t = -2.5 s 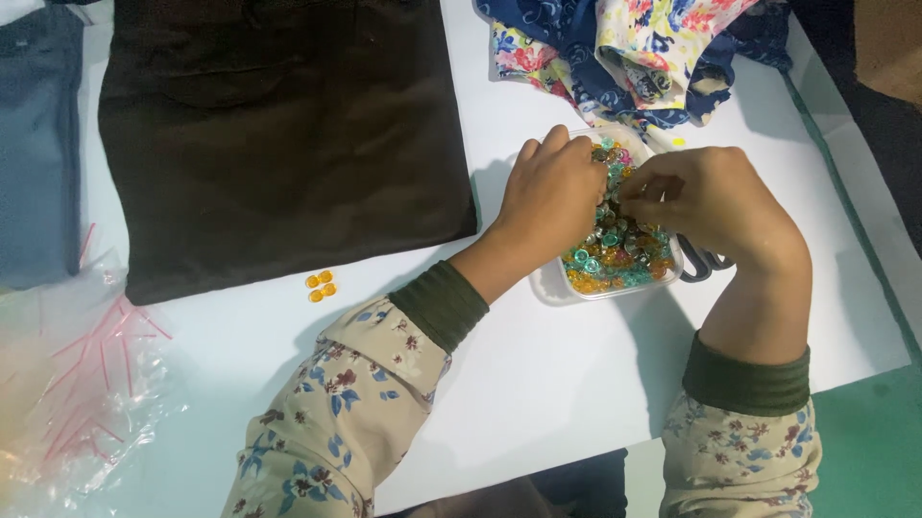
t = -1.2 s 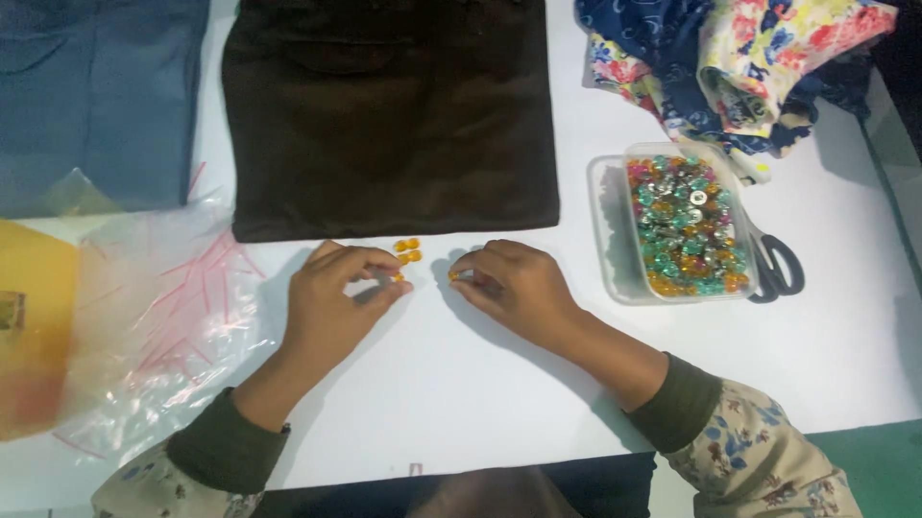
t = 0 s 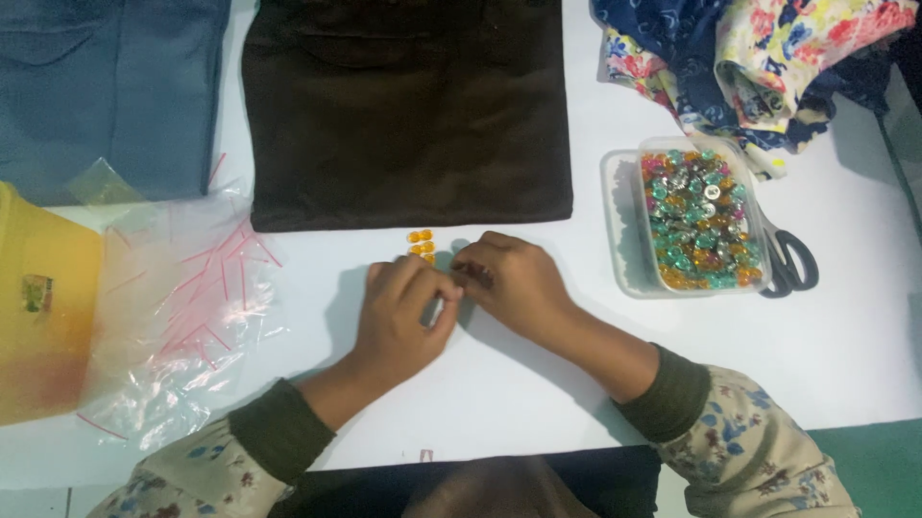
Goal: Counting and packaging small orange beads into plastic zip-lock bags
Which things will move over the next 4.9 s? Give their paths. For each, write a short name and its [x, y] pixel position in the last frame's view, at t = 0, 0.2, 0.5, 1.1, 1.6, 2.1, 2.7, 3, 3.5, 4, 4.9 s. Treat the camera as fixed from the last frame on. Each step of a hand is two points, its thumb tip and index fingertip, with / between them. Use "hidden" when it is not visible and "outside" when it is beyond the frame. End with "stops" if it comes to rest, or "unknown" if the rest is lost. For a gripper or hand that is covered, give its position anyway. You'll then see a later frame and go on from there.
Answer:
orange bead: hidden hidden hidden hidden hidden hidden [530, 330] [441, 280] [433, 271] [429, 271] [421, 271]
left hand: [457, 292]/[449, 302] [538, 297]/[533, 307] [679, 266]/[693, 262] [698, 248]/[697, 261] [693, 251]/[695, 262] [712, 244]/[710, 236] [422, 297]/[413, 287] [405, 289]/[399, 283] [399, 283]/[396, 275] [374, 305]/[368, 289] [107, 414]/[82, 401]
right hand: [462, 274]/[459, 261] [531, 252]/[528, 235] [707, 215]/[704, 199] [734, 269]/[729, 259] [728, 269]/[730, 258] [729, 274]/[730, 259] [530, 344]/[545, 327] [445, 287]/[445, 278] [443, 279]/[442, 268] [397, 285]/[407, 281] [137, 371]/[112, 372]

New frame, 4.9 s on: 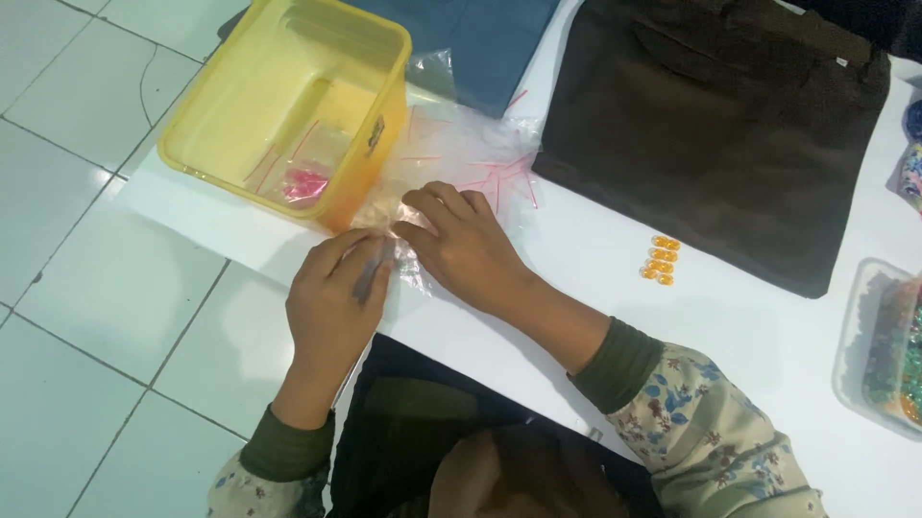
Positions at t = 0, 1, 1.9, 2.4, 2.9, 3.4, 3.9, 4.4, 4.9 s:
small clear zip-lock bag: [392, 248] [610, 188] [647, 226] [661, 229] [652, 237] [646, 219] [637, 203] [636, 216] [648, 237]
orange bead: [648, 273] [648, 273] [648, 273] hidden hidden hidden [648, 271] [678, 250] hidden
left hand: [385, 260]/[378, 240] [604, 197]/[593, 188] [663, 219]/[644, 207] [686, 229]/[694, 204] [658, 267]/[681, 203] [657, 256]/[668, 198] [664, 248]/[667, 184] [667, 228]/[681, 199] [691, 270]/[691, 227]
right hand: [416, 238]/[401, 229] [623, 229]/[614, 238] [670, 227]/[684, 214] [666, 242]/[670, 235] [665, 250]/[672, 247] [687, 262]/[691, 228] [666, 272]/[662, 263] [688, 255]/[698, 234] [674, 257]/[683, 238]

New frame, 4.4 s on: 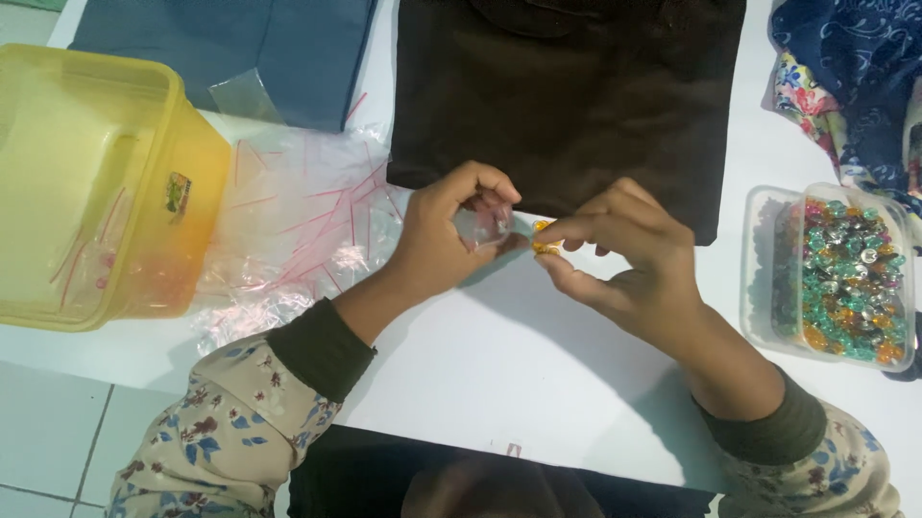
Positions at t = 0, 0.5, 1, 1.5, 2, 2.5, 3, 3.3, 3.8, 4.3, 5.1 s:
small clear zip-lock bag: [484, 224] [499, 246] [510, 251] [511, 236] [508, 235] [508, 236] [512, 243] [510, 234] [509, 231] [512, 238] [510, 230]
orange bead: hidden hidden hidden [541, 254] [541, 254] [541, 254] [541, 254] [541, 254] [540, 256] [550, 227] hidden
orange bead: [554, 267] [554, 267] [554, 267] [554, 267] [557, 263] [557, 262] [552, 241] hidden hidden hidden hidden
left hand: [523, 227]/[520, 198] [552, 270]/[539, 226] [539, 299]/[550, 205] [531, 269]/[535, 210] [530, 269]/[533, 209] [533, 270]/[533, 210] [545, 281]/[545, 219] [533, 266]/[534, 207] [531, 264]/[533, 204] [540, 272]/[541, 212] [530, 265]/[532, 204]
right hand: [537, 260]/[538, 238] [516, 271]/[517, 251] [540, 259]/[535, 253] [566, 238]/[572, 216] [563, 277]/[575, 265] [559, 276]/[568, 263] [548, 260]/[558, 233] [568, 224]/[573, 209] [544, 260]/[541, 253] [547, 237]/[551, 213] [553, 255]/[554, 249]

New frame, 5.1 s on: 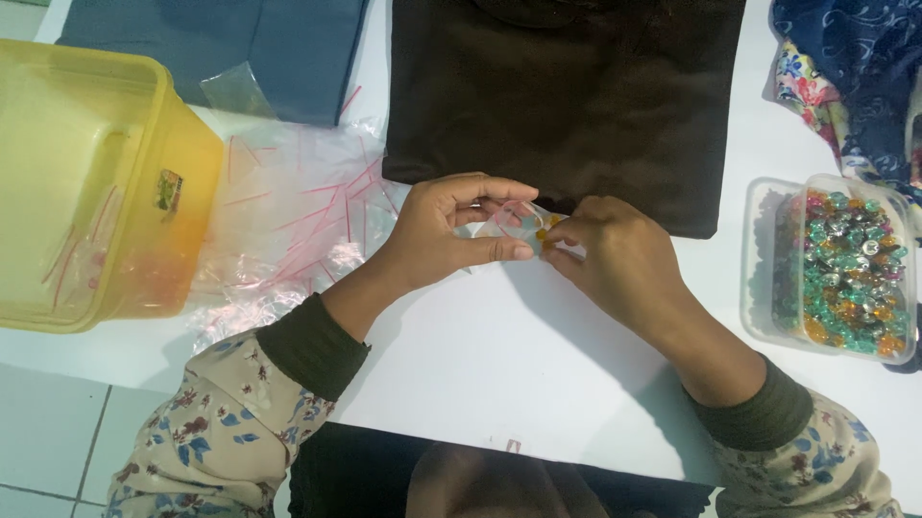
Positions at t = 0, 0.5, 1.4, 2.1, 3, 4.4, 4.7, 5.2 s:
orange bead: [555, 221] [555, 221] [555, 221] [555, 221] [555, 221] [558, 224] [573, 199] hidden
orange bead: [547, 245] [565, 212] hidden hidden hidden hidden hidden hidden
left hand: [529, 258]/[531, 196] [537, 266]/[541, 205] [531, 253]/[529, 187] [543, 259]/[539, 195] [531, 243]/[525, 179] [534, 247]/[528, 182] [539, 250]/[533, 183] [544, 256]/[539, 192]
right hand: [552, 248]/[553, 242] [565, 222]/[576, 200] [543, 241]/[547, 233] [548, 222]/[552, 202] [570, 236]/[579, 226] [556, 225]/[566, 219] [567, 207]/[581, 191] [562, 203]/[567, 192]

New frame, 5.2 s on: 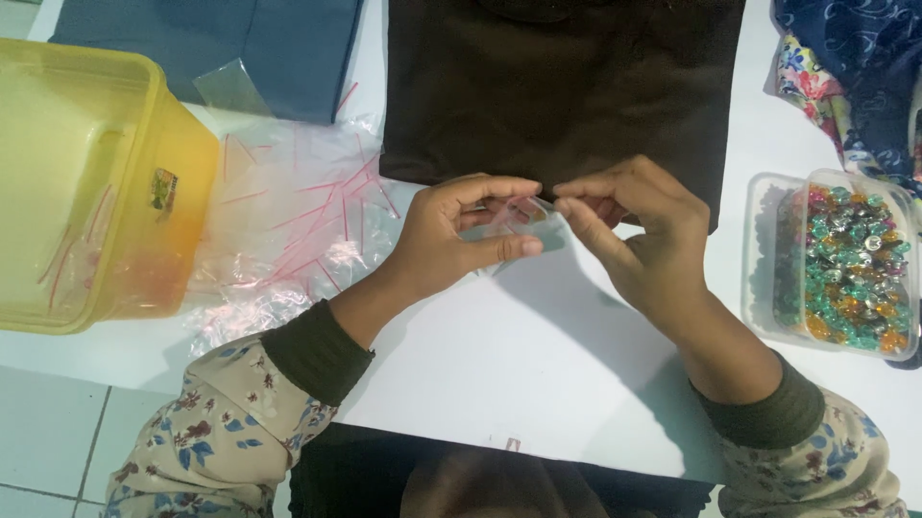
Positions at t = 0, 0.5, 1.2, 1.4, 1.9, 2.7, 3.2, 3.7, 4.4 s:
small clear zip-lock bag: [519, 220] [507, 201] [515, 226] [517, 222] [528, 219] [503, 238] [324, 245] [100, 183] [146, 238]
left hand: [541, 253]/[536, 187] [530, 230]/[522, 167] [544, 253]/[541, 191] [533, 239]/[540, 183] [520, 213]/[550, 202] [497, 190]/[508, 199] [251, 229]/[268, 221] outside [76, 253]/[75, 267]
right hand: [559, 198]/[564, 187] [538, 221]/[535, 213] [545, 218]/[542, 203] [546, 227]/[540, 198] [545, 226]/[555, 209] [544, 201]/[550, 192] [333, 227]/[330, 221] [37, 161]/[64, 173] [150, 223]/[120, 215]

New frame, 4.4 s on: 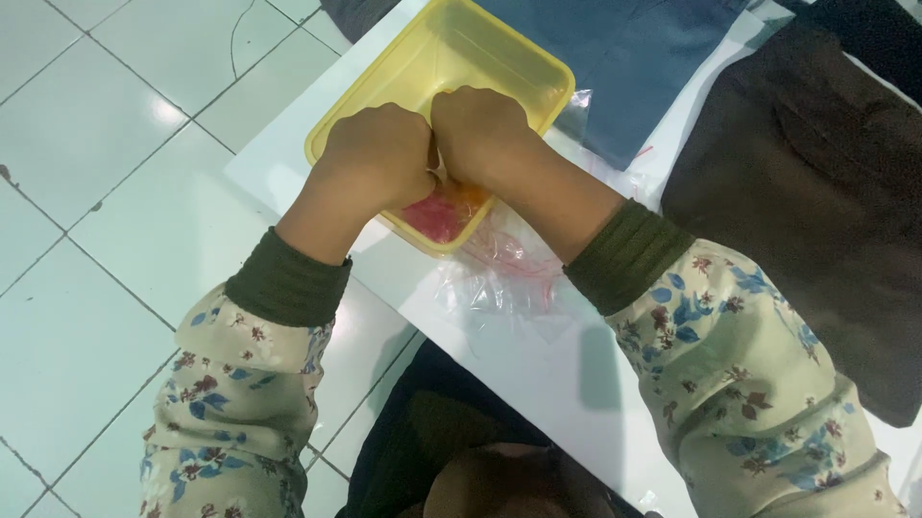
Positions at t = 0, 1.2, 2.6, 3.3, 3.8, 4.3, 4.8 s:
orange bead: hidden hidden hidden hidden hidden [820, 378] [789, 348]
orange bead: hidden hidden hidden hidden outside [846, 415] [803, 363]
left hand: [418, 178]/[411, 188] [890, 399]/[889, 397] outside outside outside [790, 371]/[784, 363] [763, 343]/[758, 338]
right hand: [458, 178]/[441, 160] outside outside outside outside [845, 418]/[854, 414] [807, 366]/[810, 360]

